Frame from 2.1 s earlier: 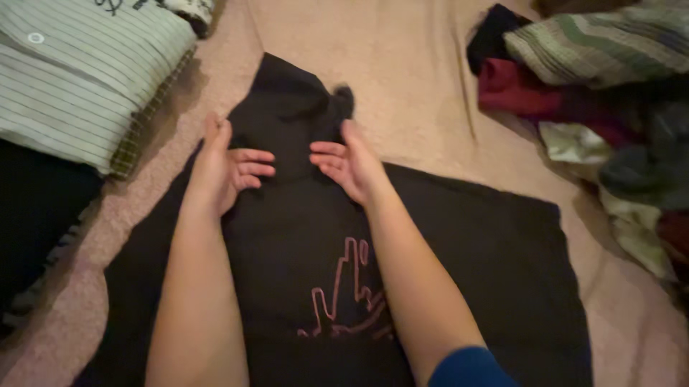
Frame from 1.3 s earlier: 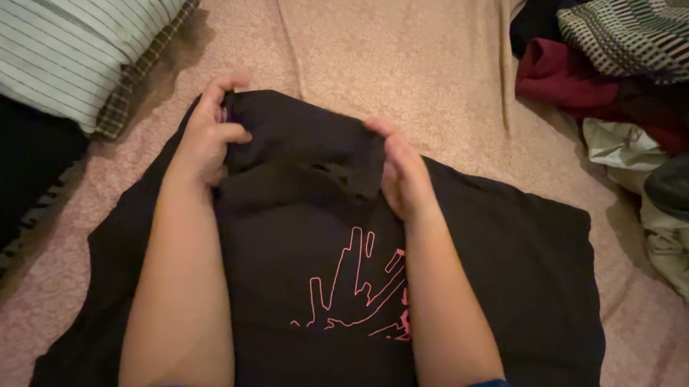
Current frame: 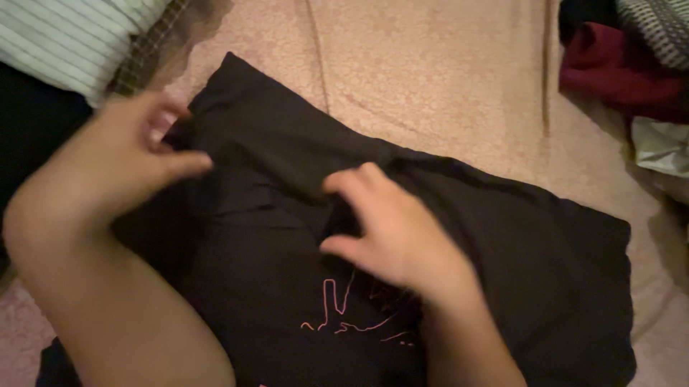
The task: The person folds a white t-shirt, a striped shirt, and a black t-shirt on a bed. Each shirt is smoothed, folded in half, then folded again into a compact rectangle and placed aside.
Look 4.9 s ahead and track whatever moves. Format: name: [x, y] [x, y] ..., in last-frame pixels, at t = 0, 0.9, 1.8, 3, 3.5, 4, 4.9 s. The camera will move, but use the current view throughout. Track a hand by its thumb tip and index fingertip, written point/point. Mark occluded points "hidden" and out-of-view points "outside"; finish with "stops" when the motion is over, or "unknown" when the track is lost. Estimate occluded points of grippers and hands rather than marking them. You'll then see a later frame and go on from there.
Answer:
black t-shirt with pink print: [344, 279] [332, 284] [328, 285] [332, 282] [355, 281] [321, 296] [337, 326]
left hand: [208, 164]/[181, 115] [231, 187]/[235, 174] [160, 177]/[183, 130] [224, 115]/[209, 86] [248, 208]/[245, 142] [155, 283]/[141, 230] [167, 251]/[164, 225]
right hand: [333, 235]/[335, 182] [313, 206]/[328, 164] [396, 179]/[389, 156] [394, 155]/[401, 134] [565, 220]/[575, 203] [595, 313]/[614, 299] [408, 262]/[383, 249]

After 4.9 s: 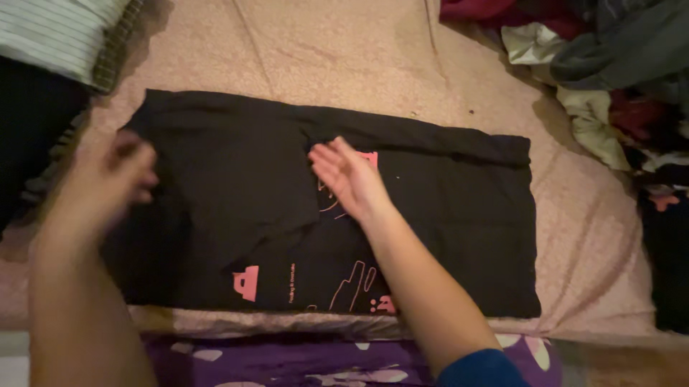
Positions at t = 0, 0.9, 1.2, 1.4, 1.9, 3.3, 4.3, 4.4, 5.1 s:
black t-shirt with pink print: [307, 210] [315, 213] [308, 205] [311, 207] [304, 208] [313, 199] [308, 202] [311, 203] [295, 202]
left hand: [153, 154]/[145, 145] [139, 82]/[139, 67] [137, 88]/[125, 48] [139, 75]/[124, 43] [203, 95]/[182, 76] [165, 212]/[190, 182] [168, 60]/[172, 53] [183, 78]/[183, 80] [239, 120]/[231, 98]
right hand: [346, 142]/[329, 145] [502, 127]/[502, 115] [507, 132]/[508, 120] [504, 146]/[507, 131] [457, 132]/[466, 111] [342, 184]/[322, 158] [316, 95]/[304, 91] [313, 107]/[303, 108] [292, 134]/[310, 108]

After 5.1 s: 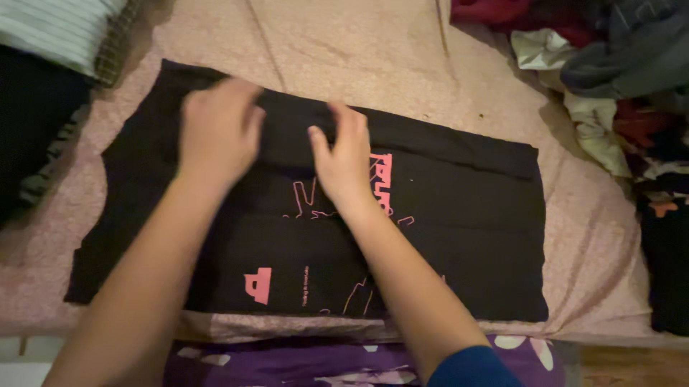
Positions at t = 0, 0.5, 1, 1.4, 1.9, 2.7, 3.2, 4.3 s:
black t-shirt with pink print: [312, 204] [307, 213] [308, 239] [302, 254] [315, 237] [294, 244] [291, 244] [249, 247]
left hand: [258, 116]/[249, 92] [212, 111]/[216, 67] [149, 223]/[158, 191] [133, 273]/[147, 221] [120, 135]/[115, 138] [265, 211]/[244, 178] [187, 225]/[151, 190] [366, 236]/[348, 198]
right hand: [312, 133]/[332, 106] [481, 150]/[485, 131] [526, 249]/[531, 232] [542, 275]/[530, 252] [533, 204]/[538, 205] [350, 230]/[376, 196] [516, 249]/[535, 243] [419, 209]/[412, 190]

